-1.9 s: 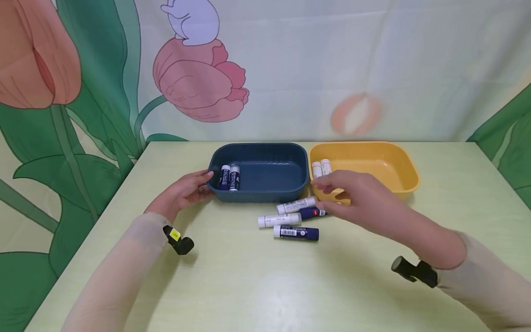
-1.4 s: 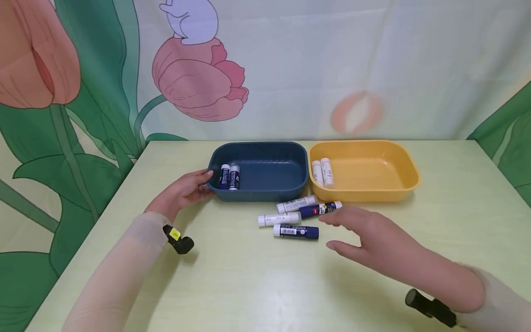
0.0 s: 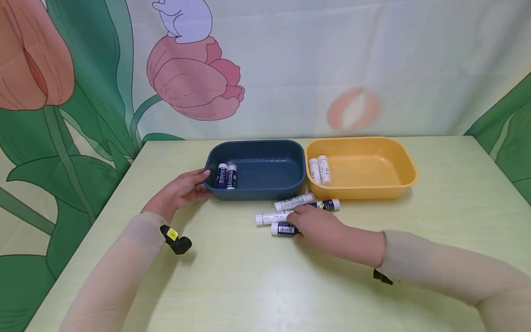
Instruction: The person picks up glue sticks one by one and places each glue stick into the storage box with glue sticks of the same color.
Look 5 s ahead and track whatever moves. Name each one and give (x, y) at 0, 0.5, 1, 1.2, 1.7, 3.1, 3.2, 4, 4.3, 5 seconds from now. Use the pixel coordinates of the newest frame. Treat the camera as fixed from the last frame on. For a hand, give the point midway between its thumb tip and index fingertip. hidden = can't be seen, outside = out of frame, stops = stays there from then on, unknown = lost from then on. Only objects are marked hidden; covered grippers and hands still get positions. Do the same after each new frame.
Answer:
dark blue glue stick: (291, 230) (289, 229) (293, 217) (293, 209) (289, 180) (260, 172) (258, 172) (266, 175) stops
right hand: (286, 223) (286, 224) (289, 216) (289, 209) (284, 181) (257, 175) (255, 177) (283, 171) (318, 179) (331, 222)

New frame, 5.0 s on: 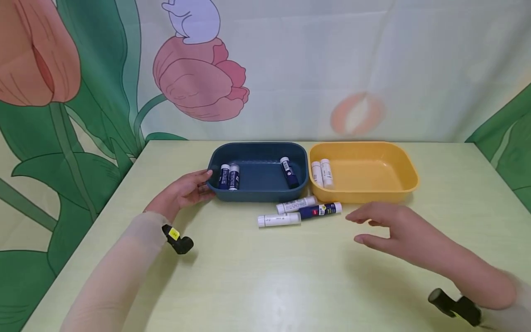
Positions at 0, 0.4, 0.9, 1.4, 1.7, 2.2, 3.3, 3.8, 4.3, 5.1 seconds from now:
white glue stick: (280, 219) (280, 219) (280, 219) (277, 221) (278, 221) (276, 221) (287, 217) (306, 201) (330, 180) (347, 155)
right hand: (335, 224) (308, 238) (280, 217) (270, 218) (271, 216) (269, 214) (280, 213) (299, 199) (319, 179) (330, 156)

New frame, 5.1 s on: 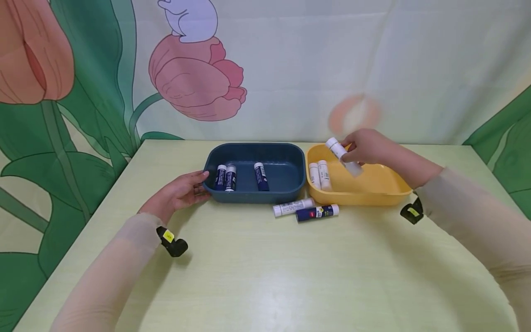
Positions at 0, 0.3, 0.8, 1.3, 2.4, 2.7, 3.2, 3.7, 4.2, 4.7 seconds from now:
white glue stick: (344, 157) (343, 157) (338, 166) (336, 172) stops
right hand: (327, 157) (326, 159) (323, 169) (322, 173) (320, 174) (325, 171) (328, 159) (320, 186) (304, 214) (301, 212)

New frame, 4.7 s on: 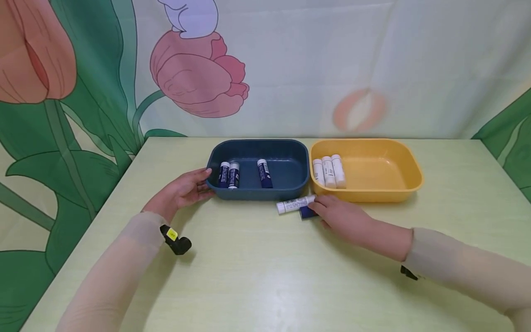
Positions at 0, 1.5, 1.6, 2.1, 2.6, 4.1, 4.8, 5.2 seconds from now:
dark blue glue stick: (265, 173) (265, 173) (265, 173) (265, 173) (265, 173) (243, 176) stops
dark blue glue stick: (313, 211) (314, 191) (312, 185) (294, 164) (279, 175) (254, 178) stops
right hand: (304, 209) (300, 191) (297, 184) (279, 157) (269, 170) (250, 174) (276, 154) (294, 197)

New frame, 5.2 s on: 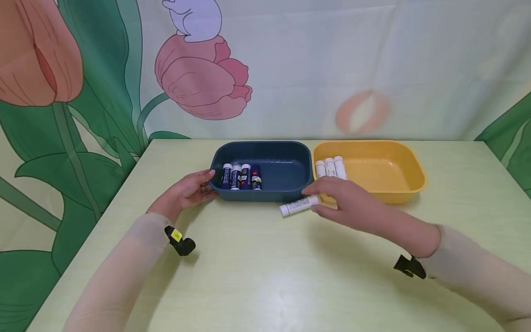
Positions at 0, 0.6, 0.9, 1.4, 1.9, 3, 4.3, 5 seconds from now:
white glue stick: (300, 206) (300, 206) (294, 209) (296, 213) (297, 213) (359, 212) (360, 154) (354, 173)
right hand: (297, 197) (291, 208) (288, 204) (287, 206) (288, 206) (335, 204) (339, 155) (335, 171)

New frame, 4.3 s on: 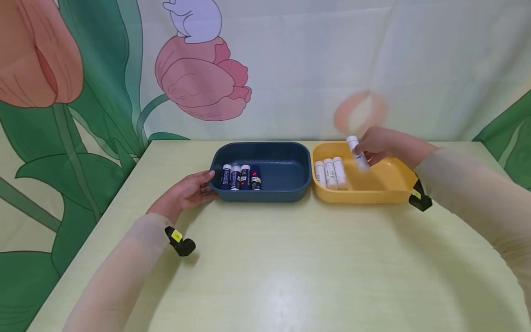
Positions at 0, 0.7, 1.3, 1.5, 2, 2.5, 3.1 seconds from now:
white glue stick: (358, 154) (353, 173) stops
right hand: (339, 156) (335, 171) (333, 171) (333, 170) (341, 159) (354, 179) (366, 204)

